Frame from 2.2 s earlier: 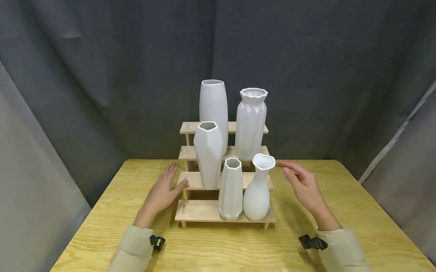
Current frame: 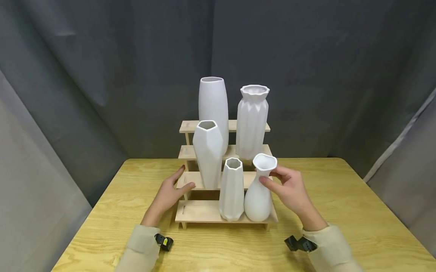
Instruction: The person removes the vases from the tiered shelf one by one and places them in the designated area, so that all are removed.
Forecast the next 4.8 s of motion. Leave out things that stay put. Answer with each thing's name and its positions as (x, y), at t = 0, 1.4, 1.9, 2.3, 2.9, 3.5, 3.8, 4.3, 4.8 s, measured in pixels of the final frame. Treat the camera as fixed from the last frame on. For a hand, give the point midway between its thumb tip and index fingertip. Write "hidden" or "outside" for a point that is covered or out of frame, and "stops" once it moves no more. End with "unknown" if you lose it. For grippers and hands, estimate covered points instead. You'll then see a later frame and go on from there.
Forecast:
white bulbous vase with flared rim: (259, 192) (276, 191) (289, 192) (295, 192) (300, 185) (300, 177) (296, 173) (289, 167) (283, 162)
right hand: (266, 173) (283, 172) (295, 172) (303, 171) (308, 166) (307, 159) (303, 156) (295, 151) (288, 147)

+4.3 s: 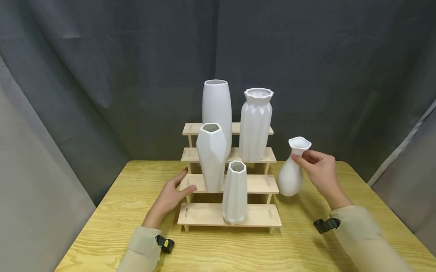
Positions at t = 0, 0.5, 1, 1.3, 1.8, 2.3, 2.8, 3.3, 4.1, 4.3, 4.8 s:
white bulbous vase with flared rim: (292, 170) (286, 165) (283, 160) (282, 158) (279, 155) (277, 154) stops
right hand: (298, 154) (292, 150) (288, 145) (286, 143) (283, 140) (280, 140) (278, 139) (279, 140) (279, 142) (280, 142) (283, 143)

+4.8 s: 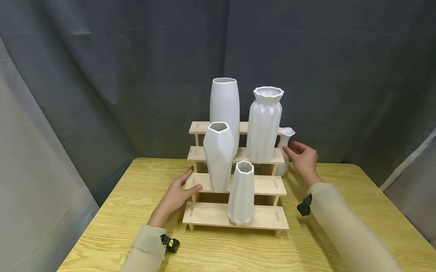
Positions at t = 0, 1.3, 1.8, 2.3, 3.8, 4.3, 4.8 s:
right hand: (292, 144) (293, 151) (295, 154) (295, 157) (287, 170) (281, 175) (276, 179)

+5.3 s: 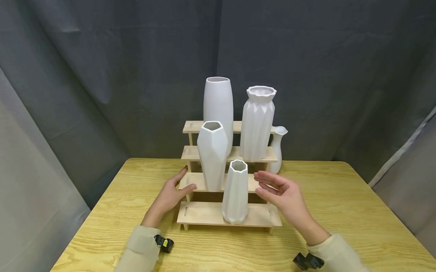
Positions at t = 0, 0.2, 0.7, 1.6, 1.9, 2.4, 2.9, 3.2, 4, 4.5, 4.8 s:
small white ribbed tapered vase: (236, 192) (236, 192) (236, 192) (235, 192) (235, 192) (236, 193) (236, 192) (239, 191) (254, 193) (264, 195) (269, 194)
right hand: (263, 180) (261, 181) (255, 181) (247, 181) (244, 181) (241, 182) (241, 181) (245, 181) (261, 182) (270, 183) (276, 181)

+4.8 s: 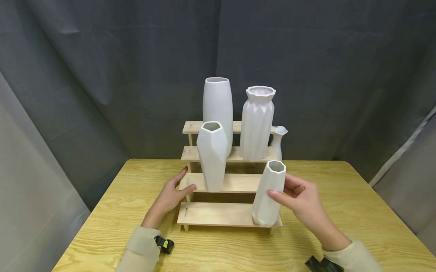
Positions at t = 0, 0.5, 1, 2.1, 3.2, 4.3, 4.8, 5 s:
small white ribbed tapered vase: (269, 194) (281, 193) (291, 191) (305, 182) (301, 171) (298, 160) (297, 156) (296, 154)
right hand: (276, 182) (288, 180) (298, 178) (312, 169) (310, 158) (305, 148) (304, 144) (303, 143)

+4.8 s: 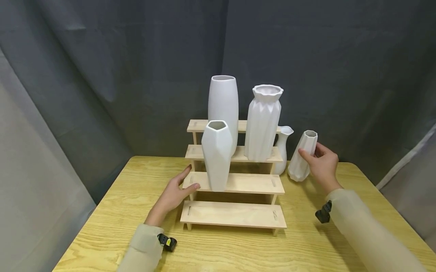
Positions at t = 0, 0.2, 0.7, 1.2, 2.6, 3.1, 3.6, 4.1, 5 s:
right hand: (310, 145) (309, 144) (308, 144) (306, 143) (312, 145) (316, 147) (319, 149) (314, 151) (300, 159)

